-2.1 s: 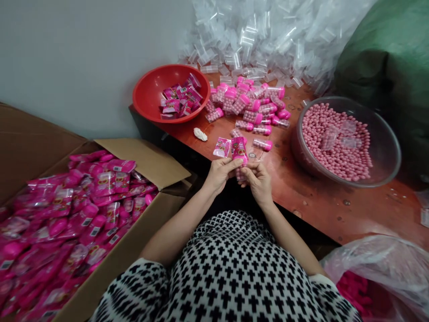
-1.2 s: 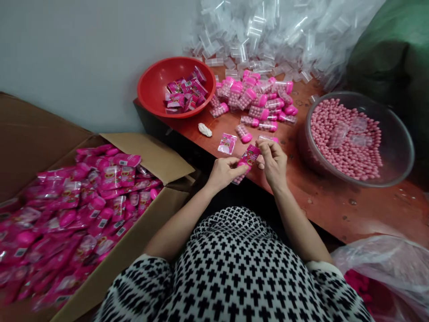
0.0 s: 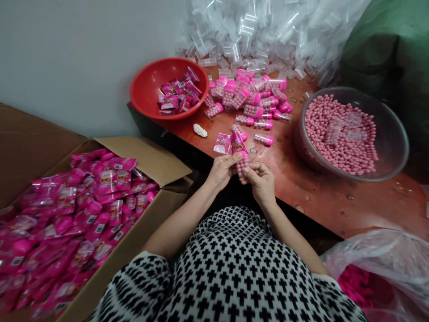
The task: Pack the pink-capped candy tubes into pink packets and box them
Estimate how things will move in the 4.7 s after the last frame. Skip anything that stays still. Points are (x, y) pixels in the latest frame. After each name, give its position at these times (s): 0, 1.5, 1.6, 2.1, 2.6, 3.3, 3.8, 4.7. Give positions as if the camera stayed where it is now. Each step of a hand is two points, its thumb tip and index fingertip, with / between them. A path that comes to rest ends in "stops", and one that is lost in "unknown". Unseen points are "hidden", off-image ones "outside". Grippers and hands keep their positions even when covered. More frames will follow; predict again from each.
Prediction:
pink-capped candy tube: (243, 169) (237, 167) (238, 168) (180, 158) hidden hidden hidden hidden
pink printed packet: (238, 147) (229, 148) (231, 151) (170, 154) hidden hidden hidden hidden
pink printed packet: (223, 143) (223, 143) (223, 143) (223, 143) (223, 143) (223, 143) (228, 141) (225, 157)
left hand: (242, 154)/(243, 159) (235, 156)/(235, 162) (238, 159)/(237, 163) (179, 168)/(188, 165) (227, 148)/(226, 140) (226, 145)/(229, 141) (232, 156)/(232, 147) (229, 156)/(226, 162)
right hand: (245, 168)/(248, 168) (240, 173)/(244, 170) (240, 173)/(244, 169) (224, 172)/(230, 166) (241, 164)/(243, 167) (237, 162)/(239, 165) (233, 146)/(239, 138) (268, 150)/(262, 147)

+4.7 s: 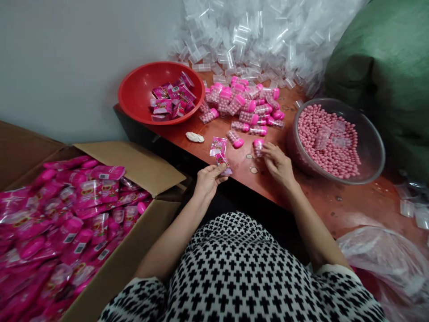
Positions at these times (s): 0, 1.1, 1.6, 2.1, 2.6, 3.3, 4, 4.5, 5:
pink-capped candy tube: (259, 148) (238, 174) (242, 173) (240, 171) (124, 178) hidden hidden hidden hidden
pink printed packet: (223, 165) (227, 155) (240, 155) (234, 156) (98, 177) hidden hidden hidden hidden
pink-capped candy tube: (235, 139) (235, 139) (235, 139) (235, 139) (235, 139) (235, 139) (235, 139) (235, 139) (247, 141)
pink printed packet: (219, 147) (219, 147) (219, 147) (219, 147) (219, 147) (219, 147) (229, 147) (223, 167) (214, 159)
left hand: (227, 163)/(223, 169) (232, 156)/(231, 164) (242, 161)/(238, 169) (240, 163)/(238, 168) (132, 181)/(157, 167) (210, 148)/(207, 139) (227, 158)/(227, 150) (222, 170)/(222, 172) (213, 159)/(213, 163)
right hand: (264, 157)/(258, 153) (236, 176)/(237, 176) (239, 176)/(240, 176) (245, 177)/(245, 170) (237, 173)/(239, 173) (239, 170)/(239, 174) (233, 150)/(238, 142) (232, 142)/(223, 138) (245, 148)/(247, 147)

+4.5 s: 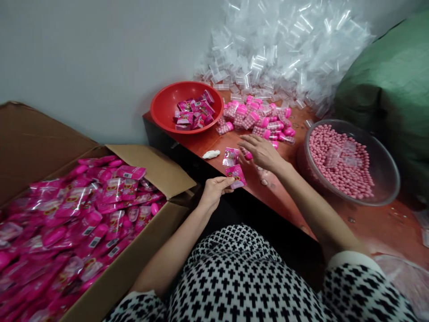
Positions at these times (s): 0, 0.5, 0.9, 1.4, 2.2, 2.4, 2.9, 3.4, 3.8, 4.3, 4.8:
pink-capped candy tube: (246, 153) (259, 153) (254, 187) (257, 184) (258, 186) (258, 185) (259, 185) (257, 186) (258, 184) (249, 185) hidden
pink printed packet: (235, 176) (227, 167) (238, 172) (245, 165) (255, 163) (254, 163) (254, 166) (254, 168) (255, 170) (243, 175) hidden
left hand: (236, 179)/(234, 180) (227, 168)/(226, 172) (237, 165)/(235, 170) (249, 167)/(244, 172) (261, 173)/(257, 179) (261, 173)/(257, 179) (261, 174)/(258, 181) (262, 178)/(258, 185) (264, 180)/(258, 189) (254, 186)/(253, 192) (222, 164)/(219, 153)
right hand: (246, 153)/(237, 149) (258, 160)/(259, 159) (253, 190)/(253, 191) (256, 187)/(255, 188) (257, 186)/(256, 187) (257, 186)/(257, 187) (258, 185)/(256, 188) (258, 185)/(256, 190) (260, 184)/(257, 189) (251, 185)/(254, 186) (250, 183)/(250, 190)

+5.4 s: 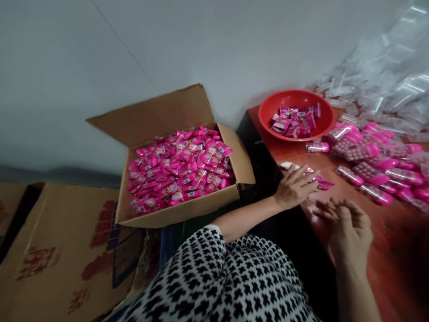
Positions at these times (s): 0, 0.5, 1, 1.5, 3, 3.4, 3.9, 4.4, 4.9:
pink-capped candy tube: (375, 194) (375, 194) (375, 194) (375, 194) (367, 207) (358, 217) (335, 221) (340, 223) (343, 221)
pink printed packet: (318, 182) (318, 204) (321, 209) (319, 204) (311, 207) (311, 197) (328, 203) (335, 204) (352, 204)
left hand: (313, 191)/(318, 187) (245, 148)/(239, 133) (193, 168)/(191, 154) (200, 157)/(189, 143) (318, 204)/(310, 205) (311, 189)/(309, 190) (327, 193)/(322, 196) (340, 200)/(332, 203) (364, 215)/(342, 214)
right hand: (337, 207)/(339, 204) (324, 206)/(334, 201) (324, 209)/(334, 208) (327, 206)/(332, 204) (383, 215)/(391, 212) (362, 220)/(352, 224) (340, 227)/(329, 226) (344, 230)/(333, 228) (342, 228)/(334, 225)

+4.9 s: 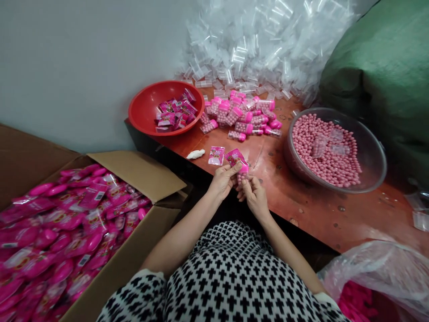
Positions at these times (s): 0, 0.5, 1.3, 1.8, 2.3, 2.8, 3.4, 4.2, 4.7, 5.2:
pink-capped candy tube: (243, 174) (245, 174) (254, 177) hidden hidden hidden hidden hidden hidden hidden
pink printed packet: (236, 160) (241, 162) (245, 162) hidden hidden hidden hidden hidden hidden hidden
pink-capped candy tube: (237, 136) (237, 136) (237, 136) (237, 136) (237, 136) (237, 136) (232, 139) (253, 164) (237, 177) (241, 176)
pink printed packet: (217, 156) (217, 156) (217, 156) (217, 156) (217, 156) (225, 155) (221, 173) (220, 168) (227, 165) (233, 161)
left hand: (244, 164)/(239, 170) (249, 169)/(246, 176) (253, 174)/(247, 173) (64, 204)/(113, 170) (216, 161)/(218, 157) (225, 163)/(225, 158) (222, 173)/(222, 176) (215, 165)/(216, 167) (228, 164)/(229, 168) (240, 164)/(238, 172)
right hand: (242, 180)/(241, 181) (246, 180)/(244, 183) (257, 184)/(251, 177) (243, 183)/(242, 184) (240, 176)/(240, 181) (228, 156)/(232, 148) (234, 144)/(231, 139) (251, 167)/(252, 172) (238, 180)/(237, 183) (240, 179)/(239, 182)

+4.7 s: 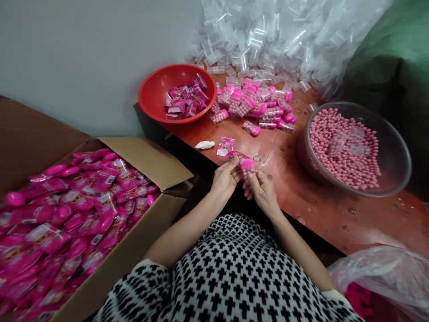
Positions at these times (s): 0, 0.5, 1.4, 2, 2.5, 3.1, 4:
pink-capped candy tube: (247, 171) (251, 170) (250, 171) (236, 168) hidden hidden hidden
pink printed packet: (237, 157) (244, 154) (248, 154) (227, 162) hidden hidden hidden
left hand: (239, 157)/(240, 160) (253, 158)/(249, 166) (257, 167)/(254, 172) (232, 174)/(231, 176) (229, 156)/(228, 146) (231, 155)/(234, 148) (235, 156)/(236, 149)
right hand: (249, 174)/(247, 177) (251, 173)/(249, 176) (252, 173)/(248, 177) (245, 179)/(251, 173) (251, 171)/(251, 176) (241, 153)/(242, 150) (241, 147)/(245, 141)

